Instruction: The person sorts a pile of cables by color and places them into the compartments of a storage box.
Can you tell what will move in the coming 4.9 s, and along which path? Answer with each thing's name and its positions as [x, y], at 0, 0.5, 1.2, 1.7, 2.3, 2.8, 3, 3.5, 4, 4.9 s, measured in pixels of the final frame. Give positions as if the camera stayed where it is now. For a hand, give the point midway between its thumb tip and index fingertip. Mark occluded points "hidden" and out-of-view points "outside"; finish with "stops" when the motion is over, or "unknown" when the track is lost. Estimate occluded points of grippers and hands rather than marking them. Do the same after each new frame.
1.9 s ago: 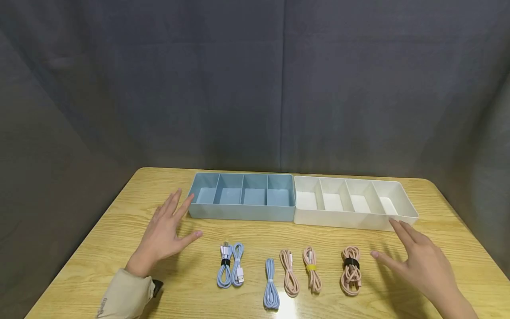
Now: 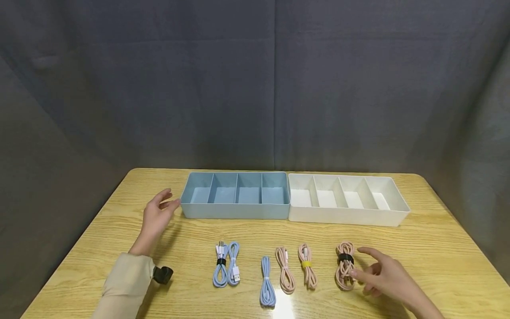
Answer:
pink cable with black strap: [345, 265] [345, 265] [345, 265] [348, 265] [348, 259] [345, 250] [345, 247] [342, 236] [339, 225] [327, 208]
left hand: [180, 191] [184, 190] [189, 192] stops
right hand: [349, 254] [345, 256] [346, 260] [351, 262] [353, 255] [350, 249] [349, 246] [347, 237] [345, 228] [330, 211]

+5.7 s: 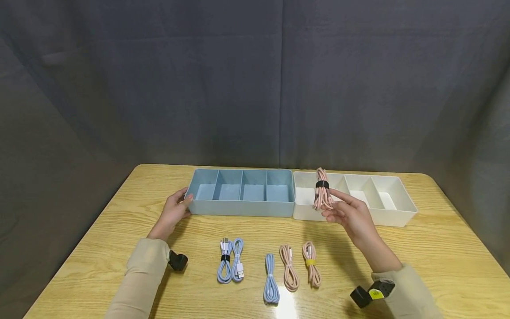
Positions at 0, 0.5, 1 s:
pink cable with black strap: [322, 190] [320, 178] [315, 179]
right hand: [326, 194] [324, 184] [320, 183]

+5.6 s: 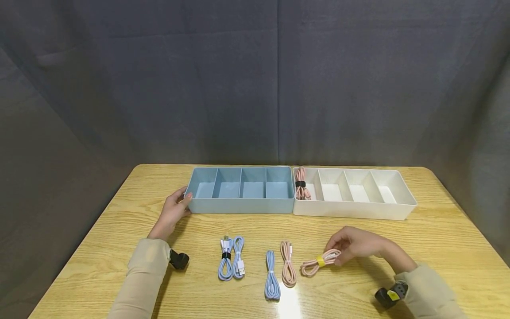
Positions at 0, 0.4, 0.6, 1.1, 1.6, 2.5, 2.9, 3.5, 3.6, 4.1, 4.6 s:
pink cable with yellow strap: [320, 262] [326, 262] [328, 260] [328, 244] [329, 232] [341, 209] [345, 195] [344, 183] [343, 181] [338, 177] [328, 191]
right hand: [327, 255] [333, 255] [336, 252] [336, 242] [337, 233] [345, 217] [346, 206] [345, 193] [344, 192] [341, 187] [338, 191]

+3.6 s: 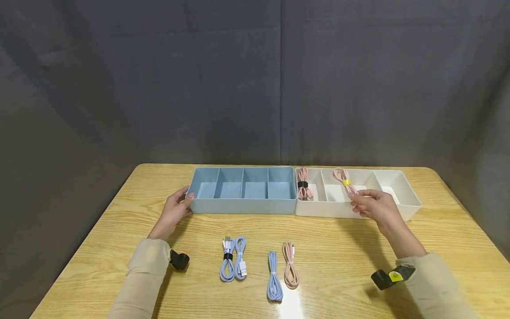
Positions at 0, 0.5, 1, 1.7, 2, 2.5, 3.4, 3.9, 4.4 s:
pink cable with yellow strap: [347, 182] [341, 177] [331, 192] stops
right hand: [347, 192] [344, 188] [341, 191] [333, 201] [325, 206] [311, 217] [297, 230] [294, 239] [290, 244]

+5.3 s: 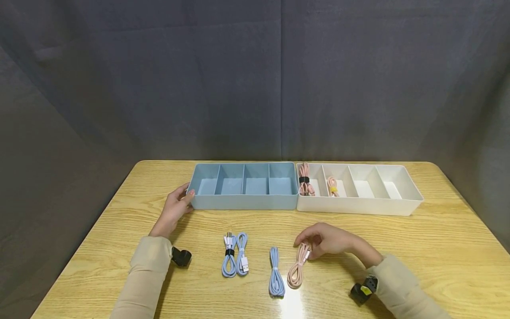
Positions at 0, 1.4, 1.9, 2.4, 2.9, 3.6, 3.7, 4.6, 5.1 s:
pink cable with white tie: [299, 265] [306, 247] [312, 241] [317, 235] [325, 220] [338, 201] [341, 199] [363, 183] [370, 179]
right hand: [301, 246] [321, 244] [325, 237] [329, 232] [338, 219] [349, 207] [352, 206] [365, 195] [369, 190]

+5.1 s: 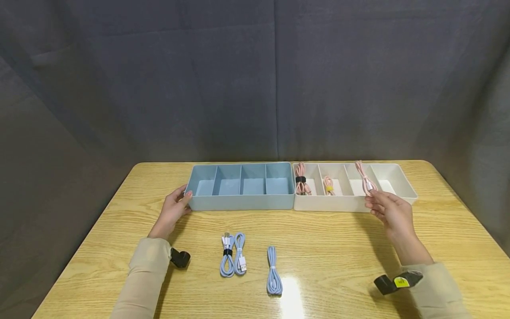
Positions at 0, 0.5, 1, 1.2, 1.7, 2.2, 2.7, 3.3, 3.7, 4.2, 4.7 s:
right hand: [364, 189] [365, 187] [359, 192] [354, 194] [339, 199] [325, 202] [314, 204] [302, 209] [293, 215] [282, 223] [274, 237]

